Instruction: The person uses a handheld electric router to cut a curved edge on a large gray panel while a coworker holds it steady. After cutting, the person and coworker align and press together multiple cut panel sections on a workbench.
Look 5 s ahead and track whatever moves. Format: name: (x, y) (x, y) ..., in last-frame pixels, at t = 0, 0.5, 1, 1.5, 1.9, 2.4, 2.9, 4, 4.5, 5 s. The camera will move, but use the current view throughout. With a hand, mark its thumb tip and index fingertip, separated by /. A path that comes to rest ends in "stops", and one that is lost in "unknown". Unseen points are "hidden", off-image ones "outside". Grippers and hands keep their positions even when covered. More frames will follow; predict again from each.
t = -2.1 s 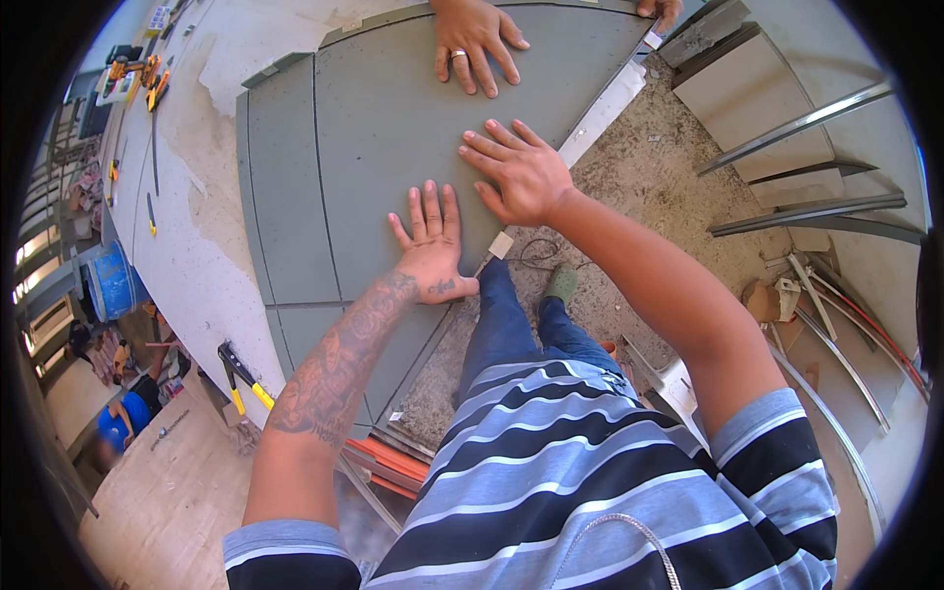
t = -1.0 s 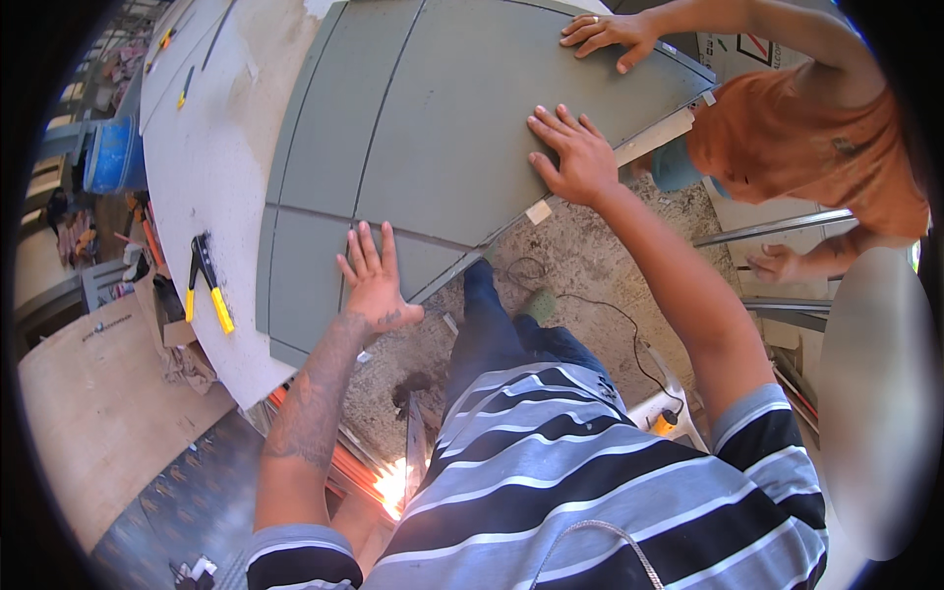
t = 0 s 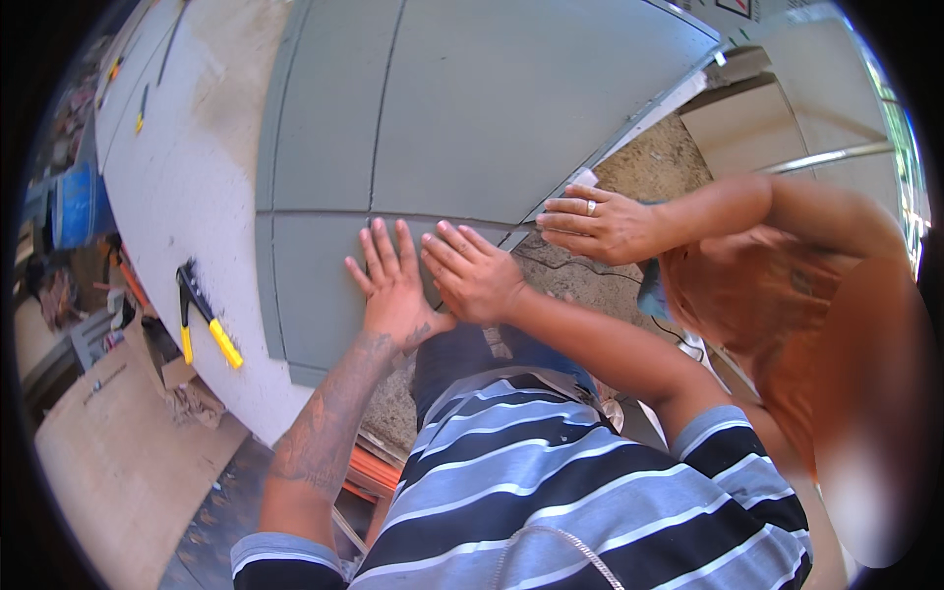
large gray grooved panel: (428, 133) (424, 129) (419, 137) (427, 128) (425, 137) (402, 133) (395, 140) (413, 144) (406, 142) (407, 140)
left hand: (447, 318)/(397, 220) (437, 324)/(375, 237) (428, 333)/(384, 241) (423, 333)/(384, 244) (424, 334)/(389, 245) (390, 364)/(341, 265) (384, 365)/(349, 274) (380, 367)/(349, 283) unknown
right hand: (444, 285)/(429, 250) (413, 292)/(409, 248) (413, 299)/(403, 266) (406, 296)/(395, 255) (410, 291)/(398, 254) (405, 273)/(394, 241) (392, 296)/(379, 258) (395, 294)/(382, 267) stops

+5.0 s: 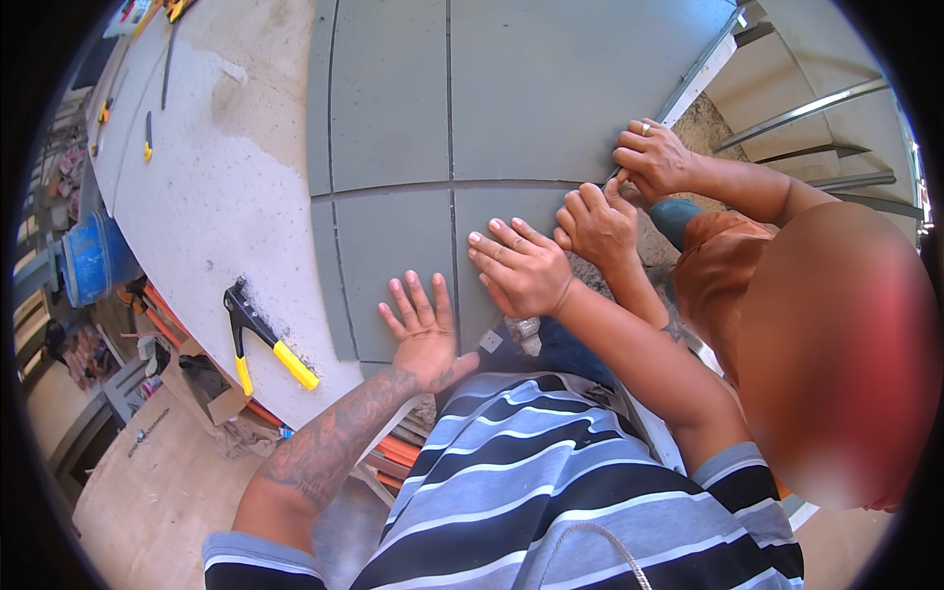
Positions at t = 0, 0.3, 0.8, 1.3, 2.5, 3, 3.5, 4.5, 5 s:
large gray grooved panel: (484, 118) (491, 114) (492, 114) (482, 114) (480, 115) (486, 113) (500, 106) (433, 163) (433, 163)
right hand: (487, 276)/(477, 254) (487, 273)/(478, 252) (478, 265)/(468, 237) (465, 288)/(446, 248) (467, 295)/(451, 266) (465, 293)/(451, 264) (466, 287)/(449, 259) (546, 304)/(541, 284) (464, 426)/(440, 416)

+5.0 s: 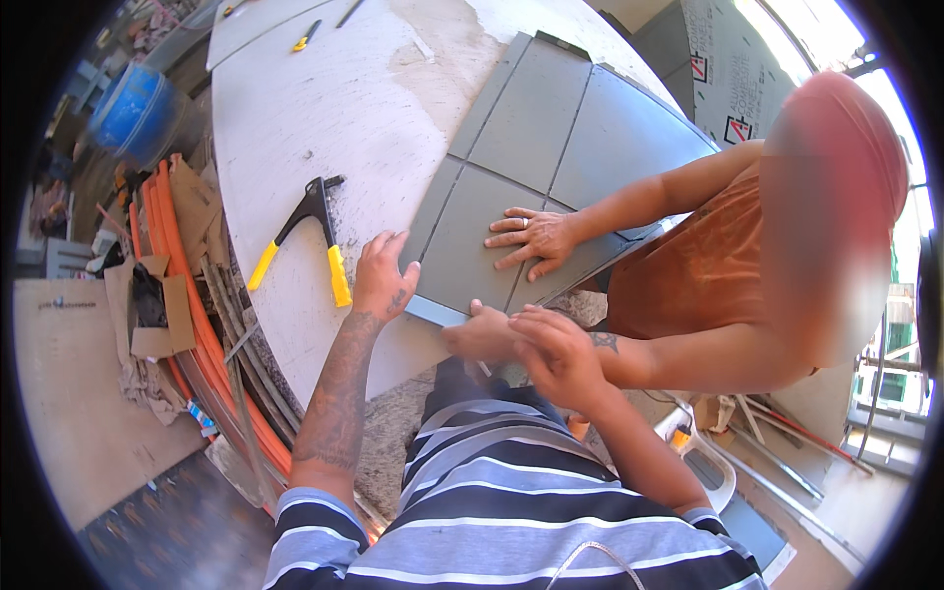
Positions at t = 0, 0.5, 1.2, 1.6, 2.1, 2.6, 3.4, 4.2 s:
left hand: (412, 265)/(403, 233) (427, 299)/(425, 285) (434, 294)/(441, 289) (437, 293)/(446, 287) (440, 299)/(448, 292) (443, 301)/(435, 295) (437, 307)/(437, 279) (454, 234)/(432, 200)
right hand: (525, 346)/(514, 325) (495, 379)/(484, 359) (463, 312)/(460, 307) (465, 305)/(467, 302) (465, 314)/(468, 311) (461, 313)/(471, 313) (512, 355)/(520, 338) (557, 393)/(562, 382)

